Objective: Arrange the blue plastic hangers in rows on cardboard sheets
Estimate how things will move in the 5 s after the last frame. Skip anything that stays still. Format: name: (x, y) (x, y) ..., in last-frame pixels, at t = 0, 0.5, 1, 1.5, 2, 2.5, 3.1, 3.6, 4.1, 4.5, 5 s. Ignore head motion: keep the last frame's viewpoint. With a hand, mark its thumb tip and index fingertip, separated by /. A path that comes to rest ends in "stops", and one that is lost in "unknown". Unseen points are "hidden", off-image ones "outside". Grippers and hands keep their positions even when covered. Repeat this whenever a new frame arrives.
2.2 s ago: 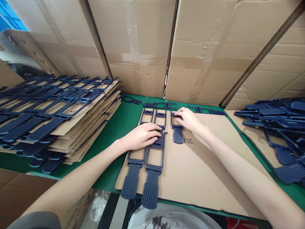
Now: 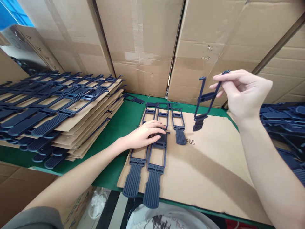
blue plastic hanger: (204, 107) (188, 139) (175, 142) (180, 146) (190, 156) (185, 163) (183, 165) (184, 167) (181, 166) (182, 165) (178, 163)
left hand: (161, 137)/(168, 136) (163, 137)/(169, 119) (162, 129)/(164, 122) (159, 130)/(165, 122) (161, 146)/(168, 142) stops
right hand: (223, 82)/(215, 81) (178, 117)/(171, 110) (171, 131)/(160, 124) (179, 128)/(175, 126) (186, 133)/(183, 136) (181, 138)/(179, 141) (183, 135)/(182, 139) (190, 137)/(191, 141) (182, 135)/(182, 132) (184, 135)/(184, 133) (180, 135)/(179, 131)

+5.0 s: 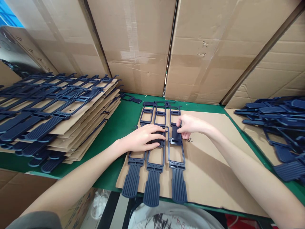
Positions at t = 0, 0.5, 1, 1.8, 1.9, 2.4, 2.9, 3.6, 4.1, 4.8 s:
right hand: (178, 133)/(177, 129) (180, 132)/(179, 132) (175, 142)/(173, 138) (174, 130)/(170, 128) (174, 130)/(170, 128) (175, 127)/(172, 126) (232, 107)/(239, 101) (259, 129)/(259, 111) (297, 108)/(292, 96) outside

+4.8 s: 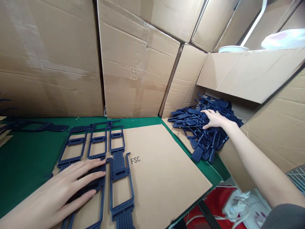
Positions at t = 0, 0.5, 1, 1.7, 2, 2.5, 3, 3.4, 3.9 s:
tangled pile of blue hangers: (206, 122) (205, 122) (207, 122) (206, 122) (208, 121) (217, 119) (222, 120) (218, 120) (218, 121)
left hand: (89, 186)/(108, 176) (89, 187)/(108, 175) (90, 185)/(107, 174) (93, 189)/(109, 177) (129, 171)/(141, 161) (202, 139)/(199, 129) (205, 121)/(213, 119) (201, 124)/(218, 117) (197, 123)/(209, 115)
right hand: (202, 127)/(201, 112) (205, 131)/(221, 123) (199, 142)/(213, 135) (198, 126)/(202, 122) (196, 131)/(203, 126) (204, 135)/(205, 130) (213, 141)/(223, 140) (217, 139)/(219, 139) (216, 139)/(221, 137)

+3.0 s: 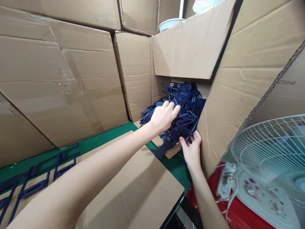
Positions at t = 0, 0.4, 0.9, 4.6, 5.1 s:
tangled pile of blue hangers: (179, 114) (179, 113) (179, 115) (176, 121) (176, 121)
left hand: (167, 119)/(175, 113) (169, 121)/(183, 107) (165, 120)/(175, 107) (154, 159)/(157, 155) (152, 157)/(153, 155)

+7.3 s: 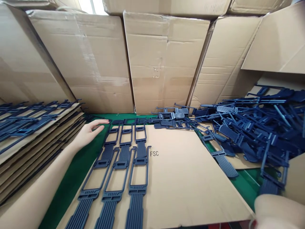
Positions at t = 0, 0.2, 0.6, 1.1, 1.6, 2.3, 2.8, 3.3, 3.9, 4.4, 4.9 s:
blue plastic hanger: (172, 126) (172, 126) (170, 127) (170, 127) (169, 130) (171, 128) (167, 136) (167, 135) (165, 150) (178, 143) (168, 142)
left hand: (106, 126)/(109, 124) (107, 130)/(109, 128) (110, 135)/(111, 129) (111, 136)/(111, 128) (110, 137)/(111, 128) (110, 137)/(112, 129) (110, 137)/(112, 128) (110, 137)/(112, 128) (110, 137)/(112, 128) stops

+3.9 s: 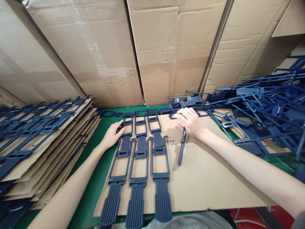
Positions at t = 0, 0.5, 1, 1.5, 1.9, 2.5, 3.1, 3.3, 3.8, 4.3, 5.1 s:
blue plastic hanger: (183, 137) (197, 130) (185, 129) (184, 132) (183, 132) (180, 133) (179, 137) (179, 134) (179, 128) (176, 137) (170, 131)
left hand: (125, 128)/(124, 120) (125, 128)/(125, 120) (124, 126)/(124, 119) (164, 147)/(164, 129) (163, 149)/(165, 134) stops
right hand: (173, 126)/(173, 119) (185, 111)/(182, 114) (174, 119)/(175, 110) (175, 119)/(173, 114) (177, 123)/(171, 118) (179, 123)/(171, 121) (178, 126)/(172, 123) (176, 124)/(174, 120) (178, 119)/(177, 118) (172, 126)/(173, 126) (171, 124)/(166, 123)

